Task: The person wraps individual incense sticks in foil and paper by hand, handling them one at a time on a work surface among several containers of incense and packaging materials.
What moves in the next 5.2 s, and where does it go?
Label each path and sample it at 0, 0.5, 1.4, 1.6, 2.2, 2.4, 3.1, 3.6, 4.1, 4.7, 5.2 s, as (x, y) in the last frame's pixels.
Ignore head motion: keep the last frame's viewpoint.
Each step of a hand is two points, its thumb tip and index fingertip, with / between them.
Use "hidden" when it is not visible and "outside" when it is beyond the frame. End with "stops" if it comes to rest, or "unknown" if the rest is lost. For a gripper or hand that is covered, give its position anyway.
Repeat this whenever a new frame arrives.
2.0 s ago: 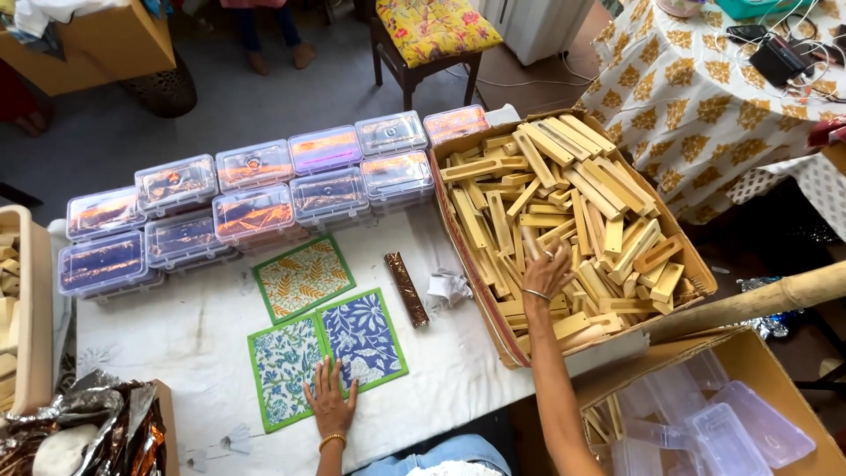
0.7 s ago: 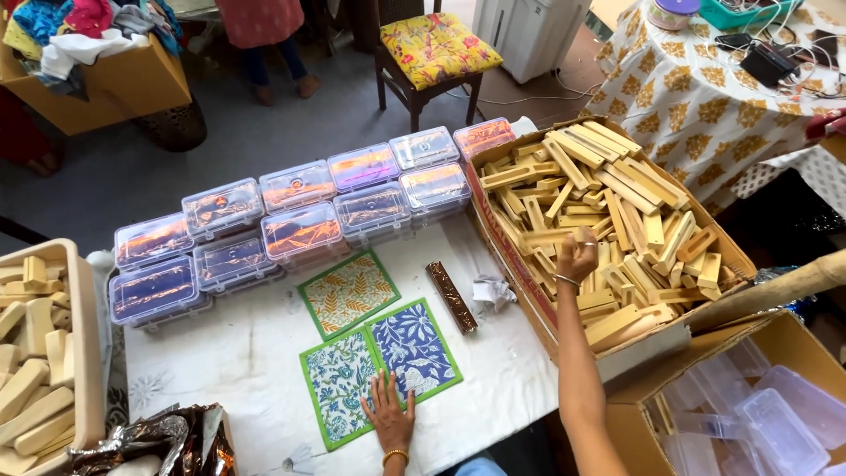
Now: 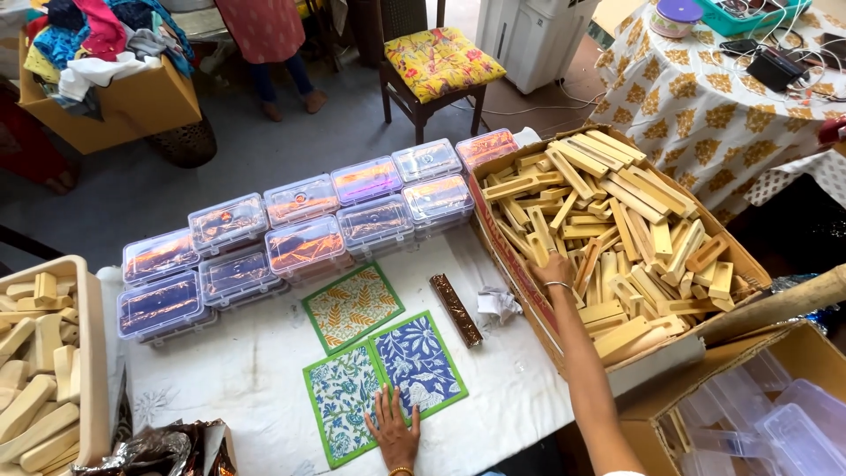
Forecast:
slotted wooden incense holder: hidden (529, 218) (559, 216) (576, 227) (537, 258) (531, 255) (535, 253) (516, 296) (431, 389) (374, 399) (369, 398)
slotted wooden incense holder: hidden hidden hidden hidden hidden hidden hidden (533, 310) (455, 381) (412, 372) (412, 372)
small white cloth: (497, 305) (497, 305) (497, 305) (497, 305) (497, 305) (497, 305) (497, 305) (497, 305) (497, 305) (497, 305) (485, 319)
left hand: (416, 406)/(395, 383) (417, 405)/(396, 385) (416, 405)/(396, 386) (416, 405)/(395, 386) (416, 407)/(396, 388) (416, 406)/(396, 387) (417, 400)/(396, 381) (419, 376)/(399, 358) (446, 430)/(437, 405) (384, 422)/(388, 416) (380, 421)/(374, 412)
right hand: (521, 260)/(546, 261) (549, 234)/(561, 245) (575, 235)/(569, 232) (596, 243)/(587, 250) (519, 266)/(544, 267) (521, 266)/(537, 262) (525, 263)/(543, 262) (514, 296)/(526, 285) (437, 374)/(438, 372) (454, 357)/(462, 335) (484, 344)/(487, 337)

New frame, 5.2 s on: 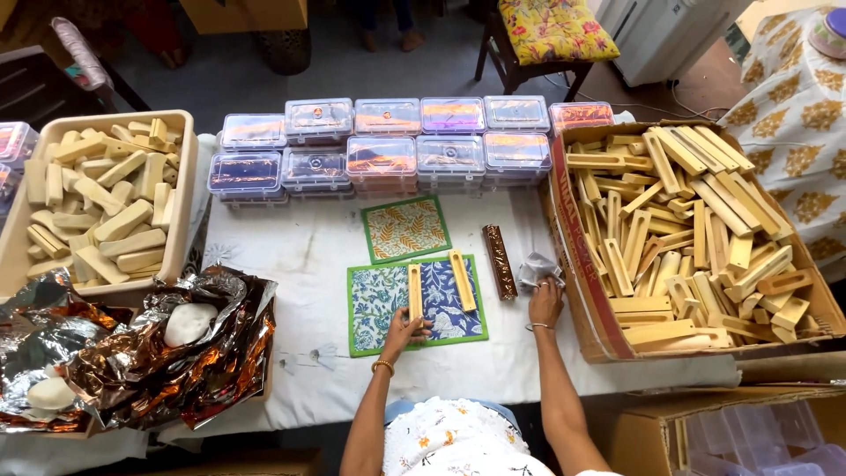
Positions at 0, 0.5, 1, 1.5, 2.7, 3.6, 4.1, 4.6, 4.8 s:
slotted wooden incense holder: (415, 294) (417, 292) (419, 289) (420, 291) (432, 294) (422, 290) stops
small white cloth: (538, 272) (525, 328) (551, 335) (541, 331) (453, 340) (451, 279) (409, 298) stops
left hand: (420, 315)/(415, 308) (419, 313)/(417, 306) (420, 310)/(419, 303) (422, 314)/(420, 307) (417, 312)/(412, 300) (401, 302)/(398, 289) stops
right hand: (534, 286)/(539, 281) (544, 318)/(555, 318) (540, 336)/(545, 333) (535, 332)/(551, 327) (456, 339)/(473, 315) (458, 286)/(450, 277) (418, 298)/(408, 293) stops

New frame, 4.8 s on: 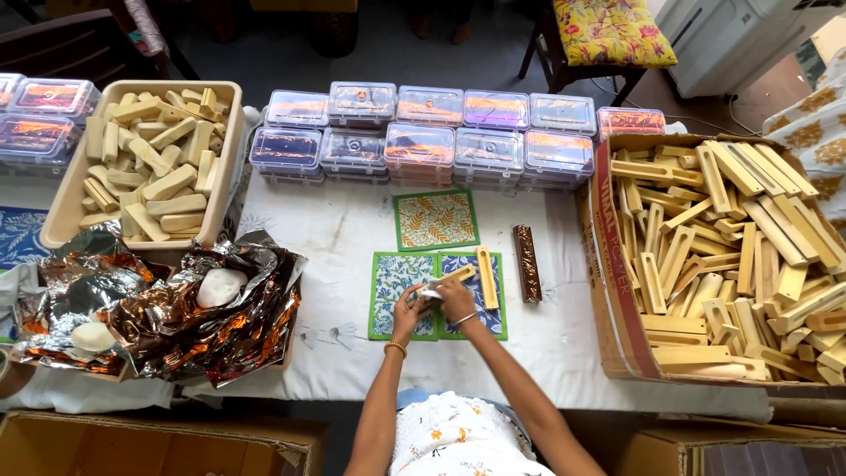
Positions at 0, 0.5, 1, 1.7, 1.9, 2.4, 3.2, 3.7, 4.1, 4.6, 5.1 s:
small white cloth: (430, 294) (429, 292) (461, 279) (463, 281) (432, 295) (467, 284) (460, 284) (467, 284) (428, 292) (465, 282) (448, 292)
right hand: (443, 296)/(430, 287) (442, 292)/(434, 286) (477, 282)/(463, 274) (469, 286)/(461, 274) (445, 299)/(435, 286) (464, 287)/(460, 275) (468, 289)/(459, 278) (470, 291)/(459, 279) (438, 298)/(434, 287) (471, 287)/(465, 277) (459, 295)/(445, 283)

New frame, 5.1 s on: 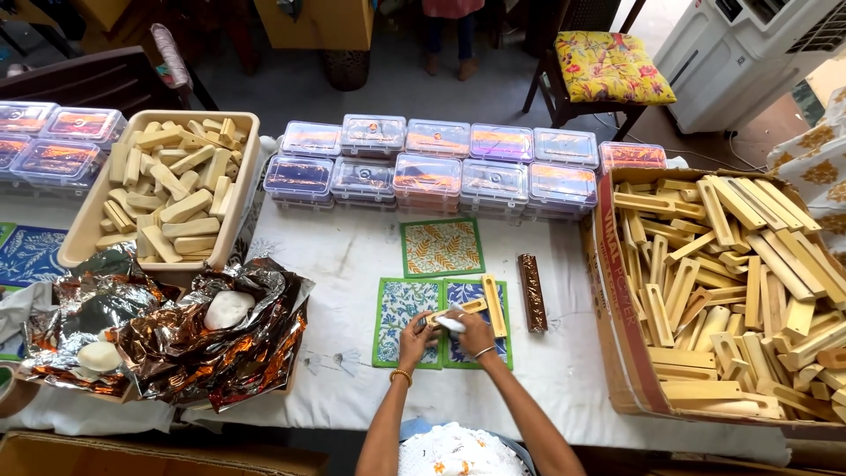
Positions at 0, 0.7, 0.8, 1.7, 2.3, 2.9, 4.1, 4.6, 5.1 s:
small white cloth: (451, 324) (448, 325) (463, 319) (481, 310) (467, 318) (448, 318) (463, 305) (446, 309) (444, 307)
right hand: (462, 328)/(448, 315) (457, 329)/(447, 316) (465, 326)/(463, 311) (483, 318)/(479, 305) (471, 325)/(465, 311) (456, 324)/(450, 311) (456, 324)/(456, 295) (442, 328)/(440, 304) (434, 322)/(436, 299)

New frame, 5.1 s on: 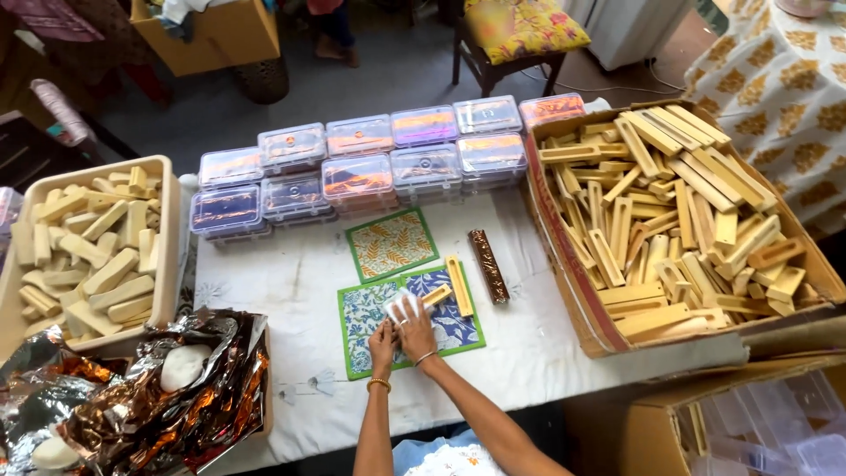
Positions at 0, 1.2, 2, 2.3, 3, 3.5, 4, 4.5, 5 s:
small white cloth: (402, 307) (428, 286) (431, 285) (409, 304) (431, 295) (433, 294) (400, 320) (435, 299) (432, 303)
left hand: (388, 319)/(395, 315) (384, 322)/(392, 313) (403, 321)/(397, 314) (405, 320)/(400, 311) (408, 320)/(403, 312) stops
right hand: (396, 324)/(393, 301) (419, 305)/(416, 283) (434, 293)/(426, 285) (413, 309)/(405, 304) (436, 297)/(428, 297) (438, 300)/(435, 296) (409, 315)/(405, 314) (444, 297)/(438, 297) (437, 308)/(431, 302)

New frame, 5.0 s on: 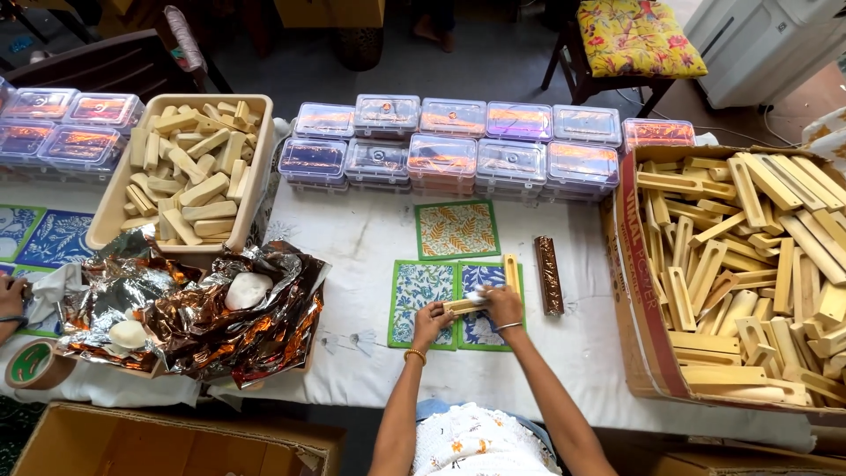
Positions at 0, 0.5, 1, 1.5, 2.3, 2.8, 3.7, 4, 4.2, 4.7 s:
slotted wooden incense holder: (469, 305) (476, 303) (470, 304) (467, 305) (465, 305) (473, 303) (462, 291) (458, 294) (458, 294) (451, 295)
small white cloth: (478, 295) (451, 302) (483, 292) (477, 294) (477, 293) (442, 302) (450, 295) (463, 285) (482, 276) (451, 290)
left hand: (451, 310)/(450, 301) (451, 310)/(449, 302) (452, 309)/(449, 300) (451, 311)/(449, 301) (449, 311)/(446, 301) (448, 312)/(446, 301) (444, 309)/(438, 300) (447, 311)/(441, 301) (444, 312)/(439, 297) (434, 303)/(430, 289)
right hand: (482, 301)/(477, 293) (455, 302)/(451, 297) (496, 294)/(489, 288) (482, 302)/(475, 293) (487, 299)/(477, 293) (448, 309)/(442, 297) (455, 309)/(446, 288) (476, 299)/(458, 278) (491, 283)/(481, 268) (451, 306)/(438, 289)

